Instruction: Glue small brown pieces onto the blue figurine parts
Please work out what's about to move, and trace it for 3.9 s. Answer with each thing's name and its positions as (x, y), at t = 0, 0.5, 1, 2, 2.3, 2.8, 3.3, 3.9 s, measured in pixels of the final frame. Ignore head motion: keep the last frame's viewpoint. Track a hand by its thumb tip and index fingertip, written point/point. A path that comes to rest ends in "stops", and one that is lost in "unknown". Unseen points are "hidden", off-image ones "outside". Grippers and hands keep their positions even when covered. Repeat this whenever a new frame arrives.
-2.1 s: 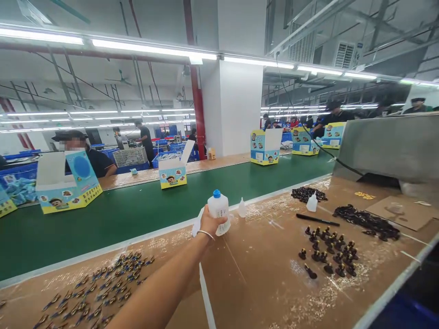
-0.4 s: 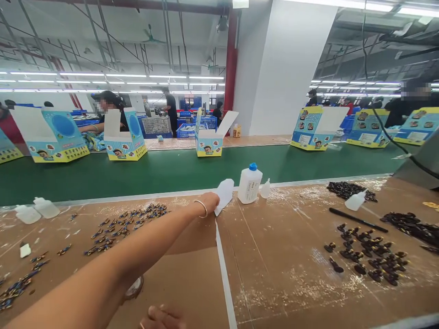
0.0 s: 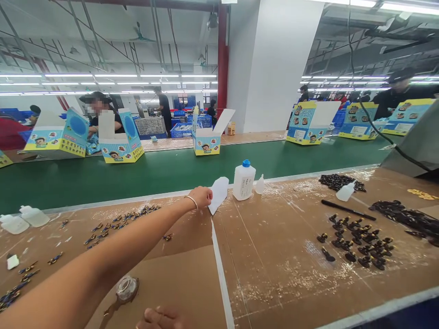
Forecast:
left hand: (212, 201)/(211, 197) (224, 218)/(226, 211) (227, 215)/(228, 209) (129, 291)/(123, 302) outside outside outside outside

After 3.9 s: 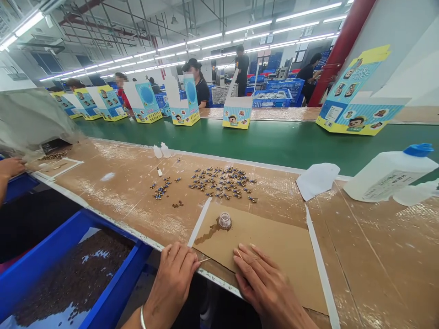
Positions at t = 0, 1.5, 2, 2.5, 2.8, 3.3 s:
small white rectangular piece: (160, 172) (160, 172) (167, 189) (178, 215) (189, 239) (207, 264)
left hand: (195, 260)/(199, 268) (159, 168)/(158, 167) (172, 164)/(170, 162) (164, 167)/(163, 163) (177, 242)/(188, 235) (188, 280)/(206, 269)

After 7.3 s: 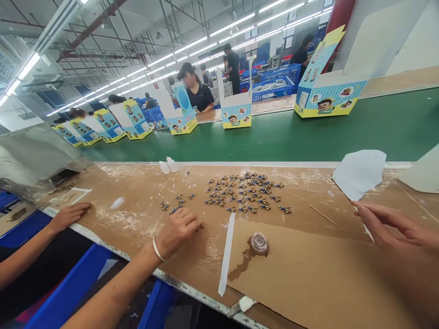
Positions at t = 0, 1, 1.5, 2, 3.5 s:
left hand: (200, 227)/(202, 229) (164, 202)/(164, 200) (171, 205)/(172, 201) (179, 214)/(179, 210) (263, 235)/(261, 236)

